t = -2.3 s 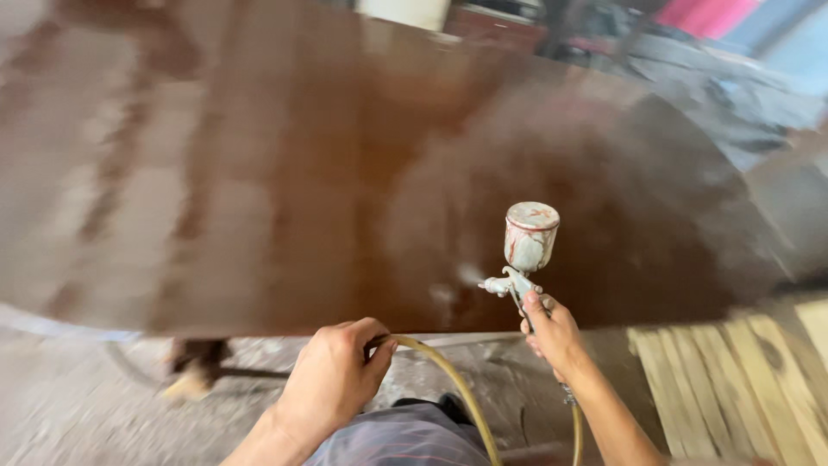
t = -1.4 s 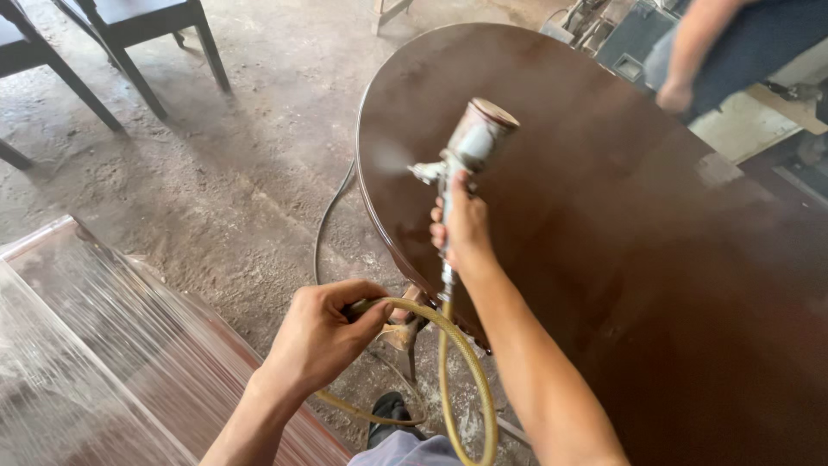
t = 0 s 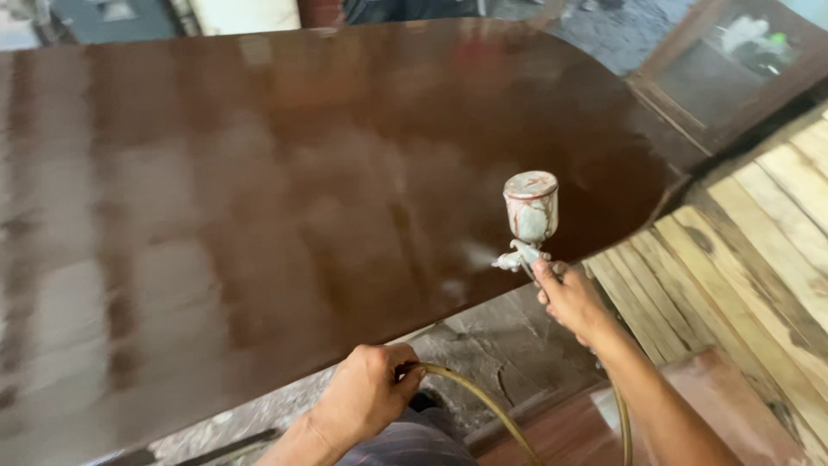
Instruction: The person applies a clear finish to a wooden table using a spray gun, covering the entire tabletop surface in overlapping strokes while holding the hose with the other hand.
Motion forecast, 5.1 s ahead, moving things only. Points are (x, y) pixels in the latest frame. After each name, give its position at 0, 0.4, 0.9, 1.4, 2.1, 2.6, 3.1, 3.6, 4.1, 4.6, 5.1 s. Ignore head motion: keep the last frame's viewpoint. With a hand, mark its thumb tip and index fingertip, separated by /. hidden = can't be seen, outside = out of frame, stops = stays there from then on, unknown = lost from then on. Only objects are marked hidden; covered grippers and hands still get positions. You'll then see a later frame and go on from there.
metal spray gun with paint cup: (529, 245) (576, 186) (612, 157) (589, 185) (415, 248) outside outside (316, 276) (473, 180) (521, 134) (549, 132)
yellow air hose: (498, 412) (540, 358) (544, 329) (532, 343) (388, 409) outside outside (273, 463) (407, 312) (443, 264) (440, 254)
left hand: (420, 372)/(414, 371) (460, 321)/(453, 321) (460, 308)/(453, 308) (449, 310)/(445, 307) (282, 419)/(279, 420) outside outside (153, 437)/(168, 426) (333, 262)/(338, 259) (361, 219)/(363, 218) (356, 230)/(359, 228)
right hand: (538, 264)/(540, 287) (575, 197)/(581, 228) (601, 165)/(607, 187) (589, 195)/(591, 216) (427, 261)/(434, 283) outside outside (328, 296)/(341, 323) (475, 192)/(479, 217) (516, 140)/(521, 163) (539, 138)/(550, 157)

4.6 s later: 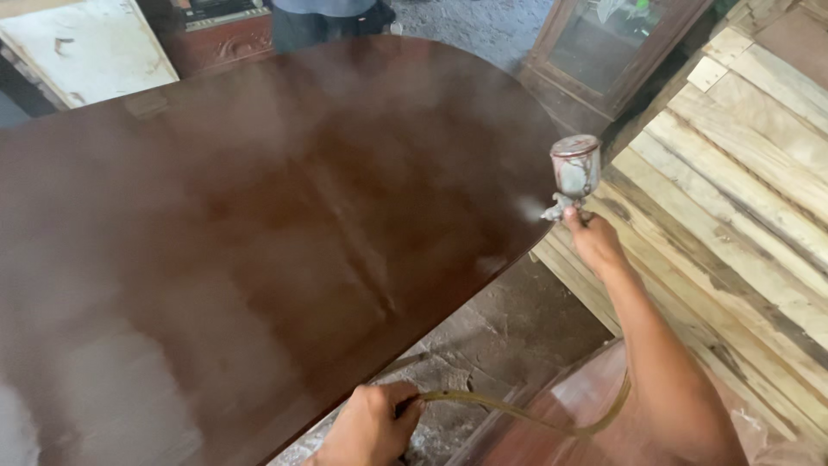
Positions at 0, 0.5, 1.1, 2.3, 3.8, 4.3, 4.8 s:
metal spray gun with paint cup: (571, 197) (595, 182) (538, 267) outside (633, 200) (651, 190) (626, 265)
yellow air hose: (530, 419) (510, 386) outside outside (588, 385) (573, 370) (547, 452)
left hand: (422, 401)/(420, 391) (411, 405)/(412, 394) (370, 465)/(372, 447) outside (505, 366)/(504, 362) (495, 390)/(494, 380) (453, 443)/(452, 426)
right hand: (569, 209)/(574, 230) (586, 192)/(598, 209) (545, 284)/(550, 309) outside (626, 210)/(629, 230) (640, 205)/(646, 220) (627, 288)/(624, 306)

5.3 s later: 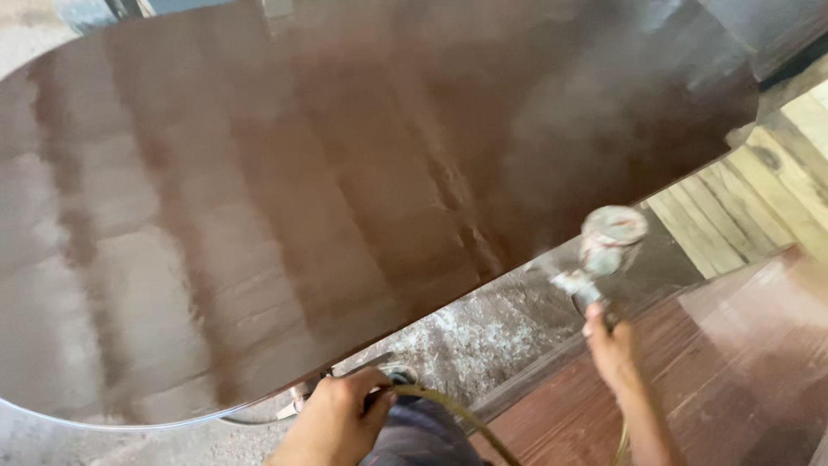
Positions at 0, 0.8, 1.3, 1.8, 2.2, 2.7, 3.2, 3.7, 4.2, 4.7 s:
metal spray gun with paint cup: (593, 277) (497, 367) (375, 376) (267, 309) (188, 248) (111, 124) (147, 88) (208, 89) (269, 71) (203, 28)
yellow air hose: (479, 427) outside outside outside outside outside (68, 224) (123, 220) (26, 159) (36, 169)
left hand: (392, 399)/(392, 387) outside outside (20, 453)/(19, 442) outside outside unknown
right hand: (592, 308)/(589, 326) (489, 419)/(493, 429) (373, 425)/(386, 432) (260, 356)/(272, 362) (176, 294)/(188, 303) (85, 158)/(92, 175) (113, 114)/(117, 133) (183, 105)/(186, 120) (248, 94)/(249, 109) (195, 48)/(207, 59)

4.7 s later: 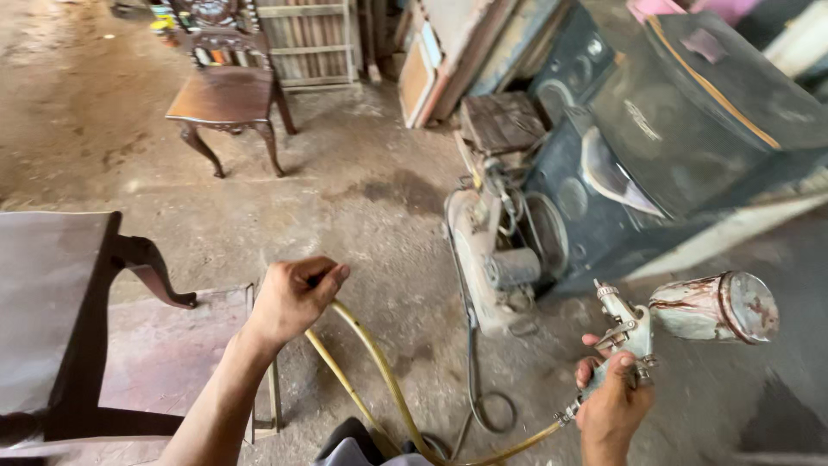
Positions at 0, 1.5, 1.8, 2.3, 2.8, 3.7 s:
metal spray gun with paint cup: (647, 324) (584, 170) (487, 225) (322, 241) (175, 329) outside
yellow air hose: (399, 399) (373, 230) (280, 219) (120, 227) outside outside
left hand: (342, 270)/(336, 282) (364, 126)/(352, 132) (333, 134)/(340, 127) (256, 266)/(258, 273) (130, 437)/(131, 434) outside
right hand: (629, 351)/(611, 335) (545, 184)/(550, 178) (451, 226)/(459, 217) (279, 257)/(295, 248) (141, 365)/(154, 355) outside

